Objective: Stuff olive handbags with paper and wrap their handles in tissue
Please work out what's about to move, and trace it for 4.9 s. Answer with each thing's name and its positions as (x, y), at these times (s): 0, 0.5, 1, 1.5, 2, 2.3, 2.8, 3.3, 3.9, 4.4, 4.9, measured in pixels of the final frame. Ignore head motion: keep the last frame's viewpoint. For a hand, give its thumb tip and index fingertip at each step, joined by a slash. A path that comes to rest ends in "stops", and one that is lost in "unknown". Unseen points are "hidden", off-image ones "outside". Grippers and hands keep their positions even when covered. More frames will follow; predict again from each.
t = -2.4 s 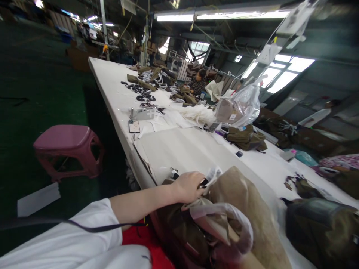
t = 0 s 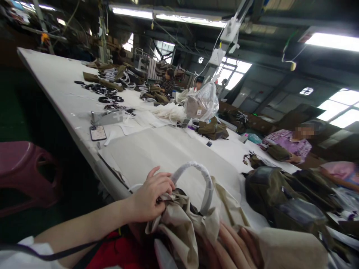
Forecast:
olive handbag with wrapped handles: (163, 243) (162, 261) (158, 253) (146, 253) (148, 246) (137, 231) (161, 219) (161, 216) (155, 209) (151, 209) (147, 205)
crumpled beige stuffing paper: (216, 232) (224, 237) (207, 245) (185, 228) (190, 220) (190, 220) (203, 198) (206, 202) (211, 206) (205, 202) (191, 203)
left hand: (160, 202)/(171, 198) (180, 231)/(186, 228) (179, 221)/(181, 221) (166, 189)/(167, 167) (158, 198)/(161, 186) (149, 186)/(157, 188) (158, 198)/(153, 182) (157, 173)/(165, 176) (144, 165)/(153, 170) (155, 169)/(157, 173) (145, 170)/(145, 177)
right hand: (214, 240)/(207, 238) (201, 227)/(203, 207) (228, 234)/(230, 213) (190, 235)/(181, 224) (180, 219)/(176, 200) (161, 225)/(169, 191) (181, 187)/(184, 185) unknown

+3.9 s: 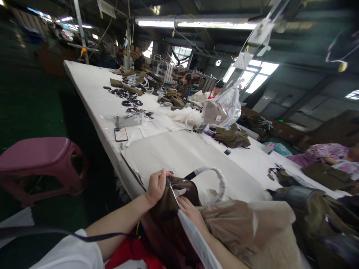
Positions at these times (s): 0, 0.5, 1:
crumpled beige stuffing paper: (238, 228) (232, 222) (217, 222)
left hand: (166, 172)/(174, 178) (179, 178)/(180, 182) (169, 178)/(168, 185)
right hand: (176, 209)/(167, 205) (178, 204)/(180, 186) (183, 213)/(186, 192)

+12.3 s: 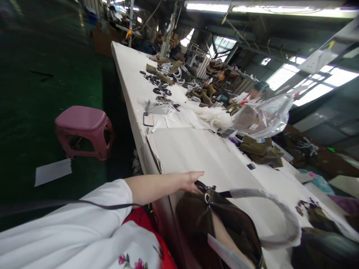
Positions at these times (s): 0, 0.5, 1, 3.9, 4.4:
olive handbag with wrapped handles: hidden hidden (219, 250) (226, 246) (212, 225)
bundled black shoulder strap: (201, 187) (205, 158) (235, 240) hidden hidden
left hand: (203, 174)/(205, 186) (209, 160)/(210, 159) (236, 234)/(241, 238) (290, 262)/(271, 262) unknown

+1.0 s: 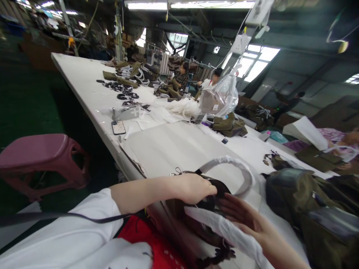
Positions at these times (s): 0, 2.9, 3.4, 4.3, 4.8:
olive handbag with wrapped handles: (205, 217) (207, 211) (197, 200) (200, 200) (191, 168)
left hand: (208, 196)/(213, 198) (241, 197)/(231, 204) unknown

